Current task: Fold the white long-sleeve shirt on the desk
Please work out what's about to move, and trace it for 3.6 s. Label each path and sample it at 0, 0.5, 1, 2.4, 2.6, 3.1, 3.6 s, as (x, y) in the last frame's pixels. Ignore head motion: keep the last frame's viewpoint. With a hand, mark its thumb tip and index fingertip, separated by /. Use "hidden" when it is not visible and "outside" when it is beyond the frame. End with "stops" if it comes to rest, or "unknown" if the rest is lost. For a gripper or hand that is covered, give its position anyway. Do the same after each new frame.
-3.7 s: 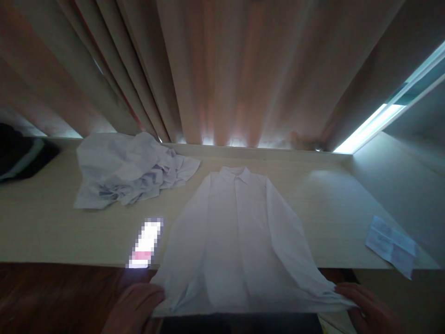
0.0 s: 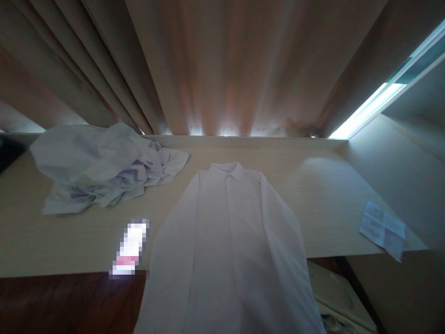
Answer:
white long-sleeve collared shirt: hidden (229, 251) (229, 251) (228, 232) (228, 229) (228, 222) (229, 214)

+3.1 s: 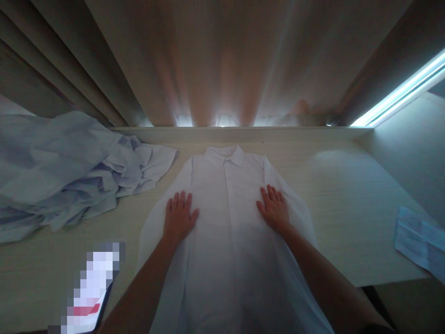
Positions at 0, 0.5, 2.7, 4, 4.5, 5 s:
white long-sleeve collared shirt: (228, 241) (229, 232) (229, 242) (230, 232) stops
left hand: (196, 210)/(191, 195) (197, 200)/(192, 187) outside unknown
right hand: (259, 201)/(262, 188) (258, 192)/(261, 180) (332, 314)/(325, 318) unknown

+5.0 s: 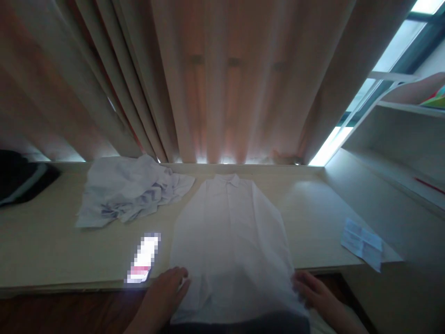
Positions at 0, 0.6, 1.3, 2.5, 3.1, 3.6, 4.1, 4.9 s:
left hand: (187, 282)/(188, 279) (204, 254)/(203, 242) (210, 253)/(207, 240) (210, 253)/(207, 239) (209, 253)/(207, 239) (209, 254)/(207, 239) (215, 243)/(212, 232) (236, 189)/(235, 186)

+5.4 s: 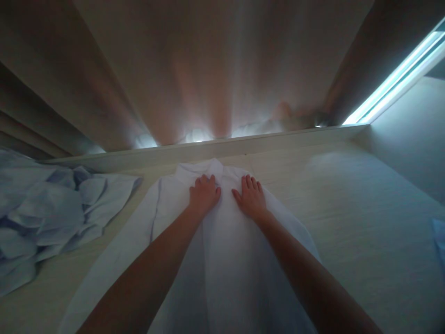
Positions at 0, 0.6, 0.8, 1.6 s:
left hand: (218, 186)/(213, 179) (221, 168)/(218, 163) (224, 167)/(227, 163) (219, 164)/(224, 161)

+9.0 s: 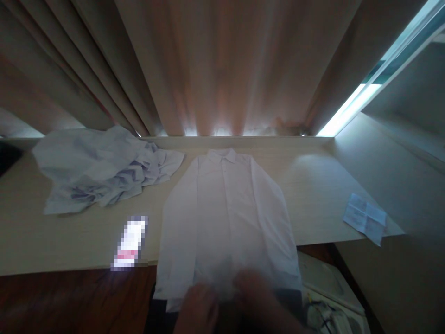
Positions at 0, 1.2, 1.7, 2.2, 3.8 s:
left hand: (212, 301)/(218, 298) (159, 311)/(165, 313) (164, 304)/(164, 319) (185, 301)/(184, 311) (223, 289)/(228, 286)
right hand: (241, 293)/(237, 289) (229, 296)/(225, 295) (232, 295)/(228, 297) (243, 294)/(236, 293) (248, 291)/(241, 289)

